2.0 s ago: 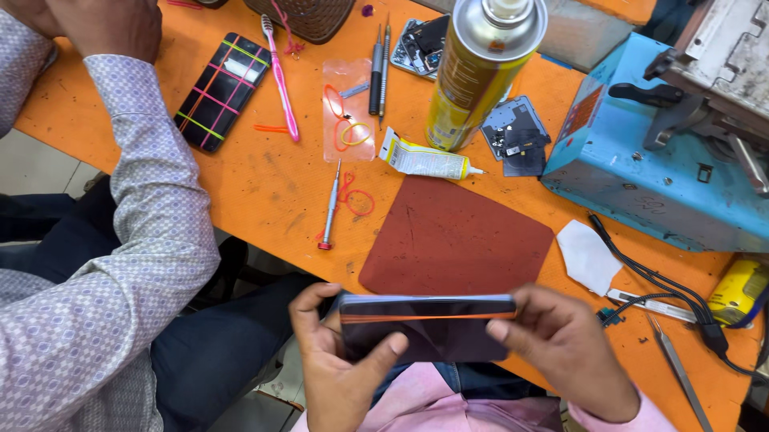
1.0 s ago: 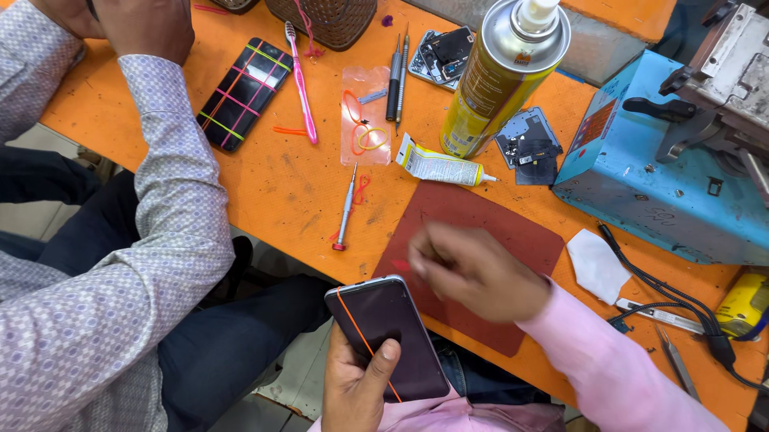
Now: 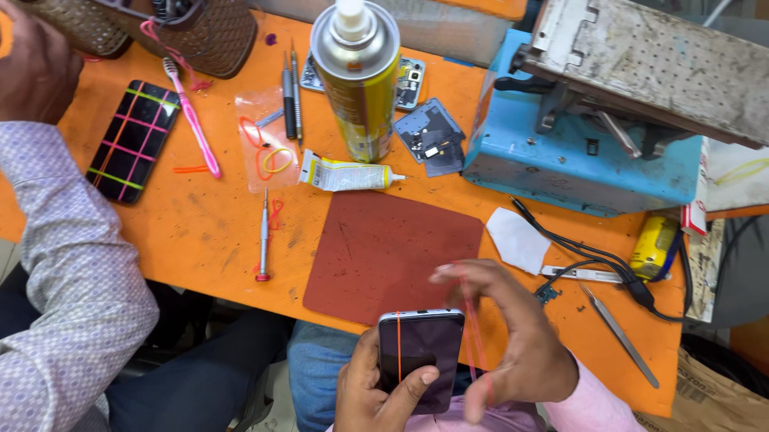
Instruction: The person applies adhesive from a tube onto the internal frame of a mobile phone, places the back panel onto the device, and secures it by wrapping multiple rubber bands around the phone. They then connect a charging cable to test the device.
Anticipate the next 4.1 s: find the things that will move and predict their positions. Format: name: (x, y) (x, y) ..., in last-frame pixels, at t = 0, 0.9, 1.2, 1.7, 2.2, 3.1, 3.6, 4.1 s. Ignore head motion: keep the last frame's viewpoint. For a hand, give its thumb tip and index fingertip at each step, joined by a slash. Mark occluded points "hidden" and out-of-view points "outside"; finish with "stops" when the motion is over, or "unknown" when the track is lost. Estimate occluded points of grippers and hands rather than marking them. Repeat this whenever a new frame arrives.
black-screen smartphone: (421, 356) (297, 260) (406, 334) (437, 355) (433, 356) (405, 327) (298, 343) (256, 354)
orange rubber band: (399, 350) (255, 275) (380, 337) (412, 362) (418, 363) (385, 318) (330, 322) (267, 327)
pink rubber band: (472, 330) (347, 293) (431, 338) (464, 350) (446, 367) (415, 337) (335, 343) (243, 351)
left hand: (431, 370)/(408, 323) (277, 269)/(250, 228) (412, 356)/(347, 299) (428, 380)/(401, 322) (437, 383)/(409, 319) (416, 385)/(362, 287) (320, 377)/(307, 298) (239, 383)/(289, 298)
right hand: (478, 417)/(455, 271) (520, 405)/(453, 275) (432, 412)/(398, 303) (449, 375)/(443, 339) (446, 355)/(450, 326) (434, 333)/(425, 316) (342, 293)/(338, 276) (282, 239)/(279, 231)

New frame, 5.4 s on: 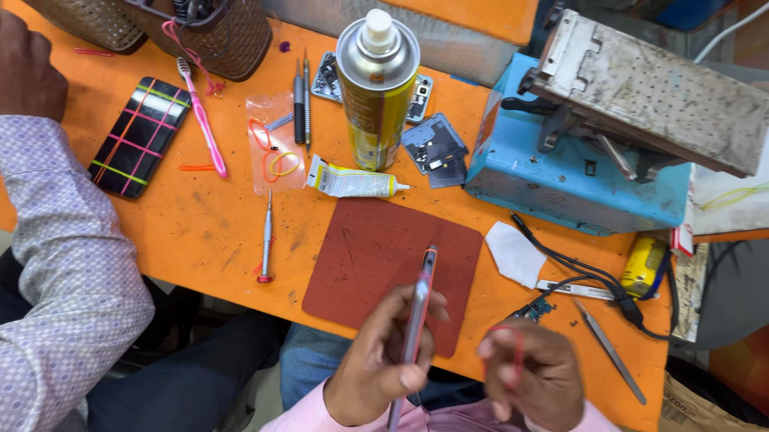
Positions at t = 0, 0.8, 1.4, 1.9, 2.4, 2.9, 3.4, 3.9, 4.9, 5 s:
black-screen smartphone: (416, 330) (319, 253) (429, 318) (466, 355) (453, 307) (370, 271) (443, 337) (404, 291) (351, 354) (329, 351)
orange rubber band: hidden hidden hidden hidden hidden (352, 255) (368, 267) (383, 278) (369, 340) (344, 330)
pink rubber band: hidden hidden hidden hidden hidden (375, 275) (397, 289) (419, 302) (341, 367) (322, 364)
pink rubber band: (517, 350) (398, 315) (408, 318) (521, 329) (465, 352) (409, 333) (404, 317) (399, 303) (357, 345) (337, 340)
left hand: (428, 382)/(433, 293) (357, 278)/(325, 228) (405, 342)/(384, 286) (432, 353)/(437, 329) (421, 335)/(422, 299) (406, 312)/(366, 248) (414, 346)/(422, 311) (429, 343)/(374, 245) (313, 368)/(384, 294) (292, 363)/(358, 288)
right hand: (515, 375)/(498, 331) (567, 404)/(507, 322) (470, 375)/(475, 356) (510, 372)/(451, 272) (443, 370)/(428, 356) outside (425, 358)/(415, 322) (442, 342)/(442, 325) (403, 331)/(394, 319) (381, 291)/(375, 274)

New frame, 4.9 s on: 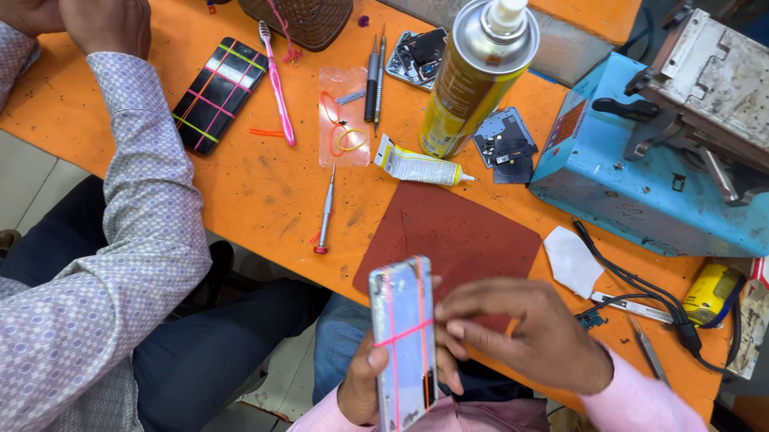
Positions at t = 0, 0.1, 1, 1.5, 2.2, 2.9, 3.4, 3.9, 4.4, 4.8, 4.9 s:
black-screen smartphone: (404, 342) (381, 336) (351, 338) (419, 350) (483, 352) (451, 337) (395, 250) (459, 357) (467, 293) (433, 321) (457, 331)
orange rubber band: (423, 330) (397, 318) (366, 317) (440, 319) hidden hidden hidden hidden hidden hidden hidden
pink rubber band: (393, 354) (373, 348) (342, 342) (410, 343) (502, 378) (444, 303) (404, 251) hidden hidden hidden hidden
pink rubber band: (404, 334) (383, 326) (353, 336) (419, 350) hidden hidden (384, 259) (413, 279) (447, 304) hidden hidden
yellow rubber band: (352, 140) (352, 140) (435, 259) (486, 332) (531, 352) (562, 335) (464, 319) (522, 343) (534, 352) (489, 310) (495, 339)
left hand: (373, 351)/(434, 287) (350, 343)/(408, 277) (305, 336)/(373, 270) (389, 320)/(459, 303) (505, 396)/(507, 316) (494, 362)/(506, 337) (441, 266)/(387, 188) (489, 374)/(514, 362) (523, 333)/(451, 240) (481, 342)/(496, 305) (481, 358)/(482, 301)
right hand: (459, 326)/(450, 312) (440, 283)/(435, 265) (383, 213)/(389, 200) (514, 332)/(515, 320) (508, 428)/(525, 299) (550, 394)/(478, 251) outside (497, 341)/(483, 292) (619, 414)/(581, 307) (496, 372)/(472, 325) (520, 393)/(476, 329)

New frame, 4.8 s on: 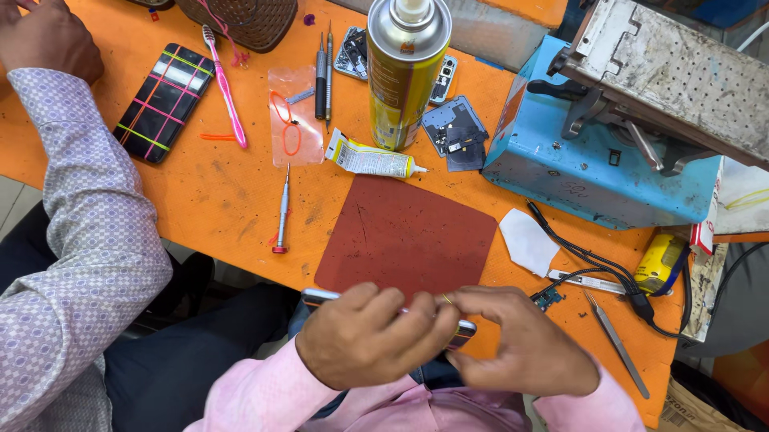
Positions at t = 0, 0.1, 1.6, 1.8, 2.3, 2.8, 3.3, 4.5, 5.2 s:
black-screen smartphone: (390, 316) (405, 323) (296, 350) (286, 350) (304, 347) (362, 341) (432, 355) (329, 257) (378, 291)
orange rubber band: hidden hidden hidden hidden hidden (359, 339) (447, 379) hidden hidden
yellow rubber band: (448, 301) (440, 327) (289, 423) (282, 422) (310, 409) (355, 403) hidden hidden hidden
orange rubber band: (291, 139) (291, 139) (274, 145) (296, 181) (360, 283) (543, 309) (468, 346) (421, 322) (415, 330)
left hand: (433, 332)/(441, 294) (432, 348)/(426, 291) (294, 359)/(317, 290) (276, 358)/(309, 289) (277, 339)/(334, 275) (337, 295)/(405, 288) (463, 405)/(452, 308) (371, 263)/(323, 201) (419, 324)/(364, 243)
right hand: (457, 361)/(435, 318) (476, 380)/(434, 320) (296, 168)/(294, 164) (302, 159)/(301, 160) (380, 283)/(384, 279) (594, 331)/(563, 327) (449, 421)/(462, 303) outside/(558, 423) outside

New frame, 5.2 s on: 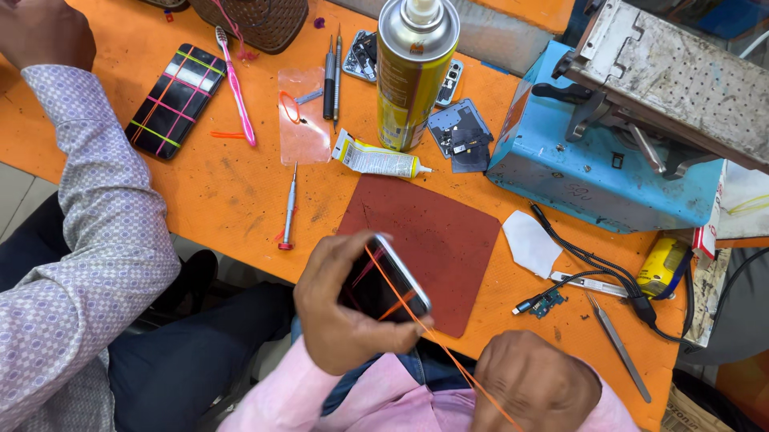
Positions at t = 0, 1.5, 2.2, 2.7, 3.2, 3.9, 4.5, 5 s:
black-screen smartphone: (384, 283) (376, 321) (329, 259) (395, 288) (389, 289) (433, 301) (441, 285) (431, 296)
orange rubber band: hidden hidden hidden hidden hidden (434, 320) (430, 294) (415, 303)
pink rubber band: hidden hidden hidden hidden hidden hidden (461, 267) (449, 280)
pink rubber band: hidden hidden hidden hidden hidden hidden (442, 277) (429, 288)
yellow rubber band: hidden hidden hidden (393, 365) (380, 358) (403, 285) (420, 234) (406, 244)
orange rubber band: (421, 324) (353, 304) (333, 253) (394, 238) (394, 228) (463, 296) (470, 344) (462, 356)
orange rubber band: (290, 107) (293, 109) (352, 216) (445, 292) (448, 296) (452, 213) stops
left hand: (425, 317)/(372, 236) (417, 324)/(338, 264) (373, 296)/(322, 233) (409, 313)/(402, 250) (389, 303)/(413, 254) (403, 346)/(417, 267) (418, 324)/(375, 269) (428, 333)/(389, 307)
right hand: (534, 428)/outside (292, 142)/(300, 133) (362, 210)/(363, 208) (451, 287)/(445, 276) (474, 303)/(471, 296) (503, 263)/(465, 246) (483, 298)/(474, 250) (485, 315)/(466, 263)

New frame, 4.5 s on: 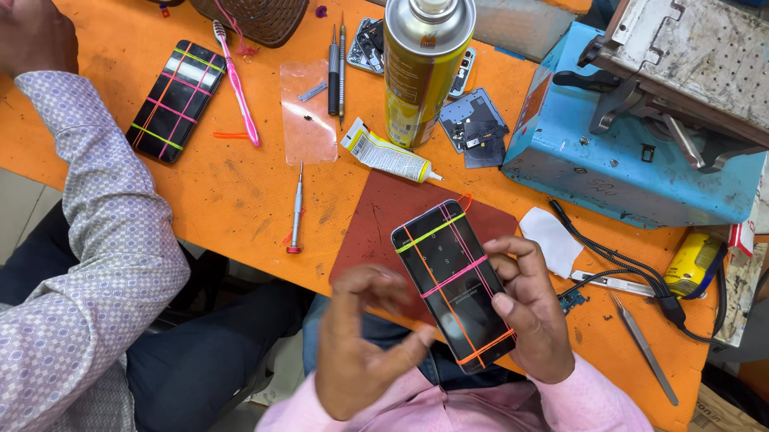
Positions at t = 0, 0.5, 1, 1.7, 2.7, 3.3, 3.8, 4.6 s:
black-screen smartphone: (454, 286) (443, 298) (444, 298) (438, 398) (413, 295) (415, 259) stops
orange rubber band: (442, 295) (427, 306) (426, 303) (484, 426) (424, 280) (423, 239) stops
pink rubber band: (475, 266) (462, 280) (460, 280) (407, 394) (395, 315) (409, 280) (416, 276) (418, 280)
pink rubber band: (454, 277) (441, 289) (444, 296) (436, 396) (425, 309) (406, 244) (414, 239) (412, 241)
yellow rubber band: (430, 233) (415, 243) (417, 243) (373, 390) (465, 342) (438, 278) (445, 274) (458, 281)
orange rubber band: (485, 348) (477, 360) (473, 358) (507, 416) (377, 267) (380, 220) (388, 215) (367, 217)
black charging cable: (643, 271) (643, 271) (643, 271) (643, 271) (662, 289) (588, 281) (625, 306) (589, 316)
left hand: (430, 330)/(384, 275) (441, 336)/(400, 310) (438, 326)/(404, 314) (385, 339)/(431, 369) (418, 343)/(432, 260) (359, 239)/(427, 218) (367, 237)/(432, 211) (370, 247)/(424, 209)
right hand: (499, 300)/(488, 248) (502, 319)/(480, 261) (495, 313)/(479, 266) (449, 393)/(438, 364) (567, 223)/(577, 210) (560, 280)/(565, 257) (535, 295)/(537, 269) (498, 316)/(501, 288)

